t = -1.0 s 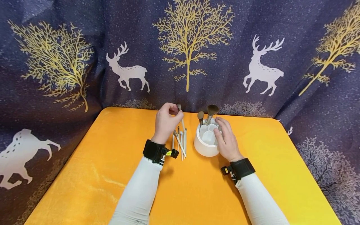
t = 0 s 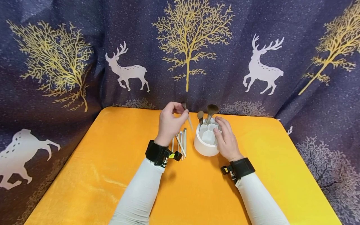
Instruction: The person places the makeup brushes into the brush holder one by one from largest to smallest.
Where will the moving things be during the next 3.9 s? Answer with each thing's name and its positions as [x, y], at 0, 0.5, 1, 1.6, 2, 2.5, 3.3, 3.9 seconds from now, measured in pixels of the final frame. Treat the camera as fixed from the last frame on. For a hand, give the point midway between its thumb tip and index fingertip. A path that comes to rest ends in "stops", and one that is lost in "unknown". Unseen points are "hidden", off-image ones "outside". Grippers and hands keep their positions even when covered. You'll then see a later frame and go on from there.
medium white-handled makeup brush with dark bristles: [188, 117] [194, 119] [197, 121] [199, 125] stops
left hand: [184, 110] [190, 112] [193, 115] [191, 110] [182, 109] [177, 115] [173, 123] [170, 130]

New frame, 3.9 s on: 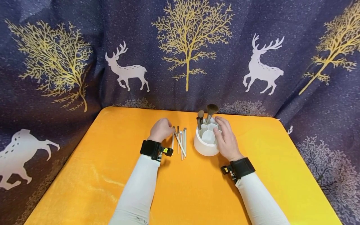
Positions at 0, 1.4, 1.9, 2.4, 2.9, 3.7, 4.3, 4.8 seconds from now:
small white-handled makeup brush with brown tip: [173, 139] [173, 139] [173, 139] [173, 139] [173, 139] [175, 137] [175, 134] [174, 128]
left hand: [170, 130] [172, 136] [174, 136] [174, 135] [173, 135] [175, 135] [176, 129] [174, 120]

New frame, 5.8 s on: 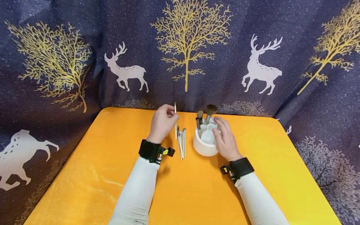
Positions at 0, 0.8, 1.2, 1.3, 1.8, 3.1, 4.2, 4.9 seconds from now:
small white-handled makeup brush with brown tip: [175, 121] [183, 117] [188, 117] [189, 117] [195, 119] [200, 120] stops
left hand: [174, 112] [182, 111] [187, 112] [188, 113] [192, 114] [195, 113] [184, 112] [179, 121]

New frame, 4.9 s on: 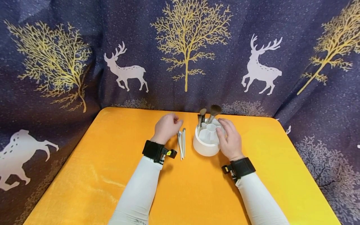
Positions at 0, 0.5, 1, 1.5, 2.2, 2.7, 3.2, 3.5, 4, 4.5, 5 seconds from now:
slim white-handled makeup brush with short dark tip: [181, 144] [181, 144] [181, 144] [179, 143] [177, 143] [177, 141] [177, 135] [178, 131] [181, 125] [183, 122] [187, 120]
left hand: [179, 121] [177, 134] [177, 136] [178, 137] [178, 137] [177, 136] [175, 128] [177, 124] [179, 116] [183, 113] [186, 112]

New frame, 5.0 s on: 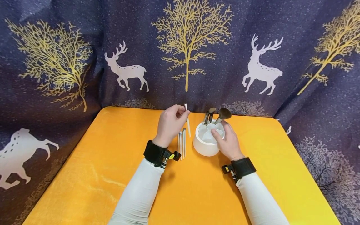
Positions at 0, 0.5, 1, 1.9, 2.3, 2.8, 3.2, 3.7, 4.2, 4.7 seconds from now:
slim white-handled makeup brush with short dark tip: [188, 119] [192, 119] [195, 120] [197, 122] stops
left hand: [187, 111] [191, 111] [194, 113] [197, 115] [199, 117] [193, 112] [187, 112] [183, 117] [181, 125] [177, 132]

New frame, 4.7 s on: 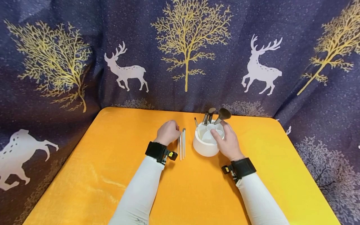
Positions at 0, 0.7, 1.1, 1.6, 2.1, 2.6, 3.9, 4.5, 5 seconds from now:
thin makeup brush with long narrow dark tip: [178, 141] [178, 141] [178, 140] [178, 140] [176, 139] [176, 138] [179, 125] [184, 117] [190, 117]
left hand: [177, 132] [177, 136] [177, 135] [178, 136] [178, 134] [178, 135] [178, 123] [181, 114] [187, 113]

